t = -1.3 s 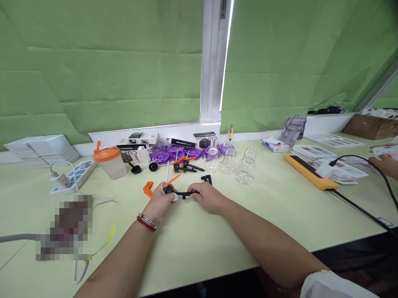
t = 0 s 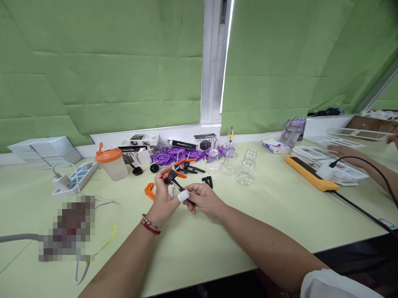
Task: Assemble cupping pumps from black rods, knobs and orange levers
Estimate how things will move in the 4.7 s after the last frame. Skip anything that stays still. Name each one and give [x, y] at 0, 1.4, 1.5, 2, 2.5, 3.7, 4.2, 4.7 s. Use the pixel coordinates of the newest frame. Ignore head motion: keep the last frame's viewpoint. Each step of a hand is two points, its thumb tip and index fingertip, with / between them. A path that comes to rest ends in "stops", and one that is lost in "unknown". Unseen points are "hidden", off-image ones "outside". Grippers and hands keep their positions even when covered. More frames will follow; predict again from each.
black pump assembly with orange lever: [175, 181] [182, 187] [182, 187] [181, 190] [171, 189] [181, 210] stops
left hand: [187, 192]/[170, 168] [193, 208]/[182, 171] [194, 209]/[182, 172] [195, 207]/[181, 173] [180, 192]/[173, 176] [184, 193]/[190, 198] stops
right hand: [183, 194]/[183, 196] [184, 193]/[183, 199] [184, 193]/[182, 199] [183, 194]/[181, 200] [194, 186]/[191, 185] [187, 196]/[185, 196] [186, 199]/[184, 197] [185, 202]/[185, 199]

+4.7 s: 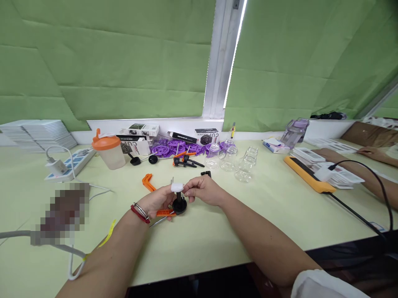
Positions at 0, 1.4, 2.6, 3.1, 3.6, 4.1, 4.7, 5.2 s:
right hand: [184, 194]/[183, 192] [181, 204]/[182, 195] [182, 202]/[182, 195] [182, 205]/[182, 194] [182, 201]/[180, 197] [180, 198]/[182, 197] stops

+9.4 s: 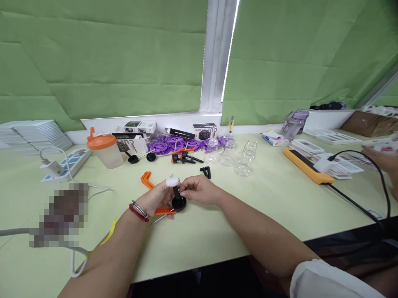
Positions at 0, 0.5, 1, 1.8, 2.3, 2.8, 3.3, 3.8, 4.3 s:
black pump assembly with orange lever: [178, 201] [178, 201] [177, 201] [172, 187] [167, 167] [172, 185] [170, 177] [160, 159] [158, 160]
left hand: [181, 179]/[188, 192] [181, 180]/[187, 193] [179, 178]/[186, 192] [161, 166]/[182, 178] [148, 170]/[165, 158] [172, 172]/[173, 170] [163, 166]/[162, 165] [141, 166]/[142, 176] [135, 171]/[137, 177]
right hand: [181, 197]/[182, 195] [180, 197]/[183, 195] [179, 196]/[182, 194] [183, 178]/[186, 180] [182, 182]/[185, 188] [191, 171]/[193, 166] [184, 186]/[181, 187] [171, 165]/[172, 165] [165, 166]/[166, 164]

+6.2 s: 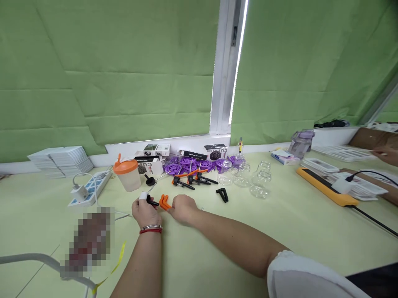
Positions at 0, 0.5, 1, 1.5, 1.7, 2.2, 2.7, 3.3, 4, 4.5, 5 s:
black knob with metal rod: [150, 200] [168, 197] [197, 200] [196, 196] [194, 196] [196, 200] [204, 208] [181, 194] [179, 193] [206, 208] [209, 211]
orange lever: [165, 203] [201, 180] [228, 183] [227, 181] [227, 183] [218, 194] [217, 204] [191, 187] [190, 186] [217, 201] [221, 204]
thin metal pin: [189, 206] [189, 206] [189, 206] [189, 206] [189, 206] [189, 206] [189, 206] [189, 206] [202, 198] [213, 190] [210, 194]
left hand: [145, 195]/[146, 197] [170, 188]/[166, 187] [206, 203]/[200, 193] [205, 201]/[201, 190] [203, 200]/[199, 190] [206, 204]/[202, 193] [207, 202]/[209, 198] [177, 185]/[182, 184] [175, 184]/[181, 183] [204, 196]/[210, 195] [209, 200]/[215, 199]
right hand: [169, 210]/[174, 211] [202, 186]/[206, 193] [227, 188]/[227, 192] [227, 188]/[226, 194] [227, 187]/[227, 195] [221, 197]/[221, 203] [217, 205]/[218, 210] [199, 213]/[192, 212] [185, 226]/[185, 228] [217, 183]/[217, 183] [214, 188]/[213, 188]

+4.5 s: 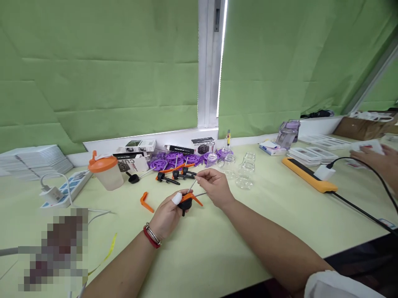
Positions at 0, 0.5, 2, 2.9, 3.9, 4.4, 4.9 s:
black knob with metal rod: [185, 204] [188, 206] [176, 199] [168, 194] stops
orange lever: [190, 196] [194, 199] [184, 186] [171, 182] stops
black plastic rod piece: [206, 187] [206, 187] [206, 187] [201, 184] [193, 195] stops
left hand: [182, 191]/[190, 191] [187, 195]/[195, 194] [178, 189]/[181, 194] [176, 188]/[172, 190] [178, 188]/[173, 190] [180, 200]/[173, 191] [180, 199]/[173, 191]
right hand: [196, 178]/[197, 177] [192, 183]/[193, 183] [183, 210]/[183, 215] [202, 186]/[204, 187] [190, 198]/[191, 199] stops

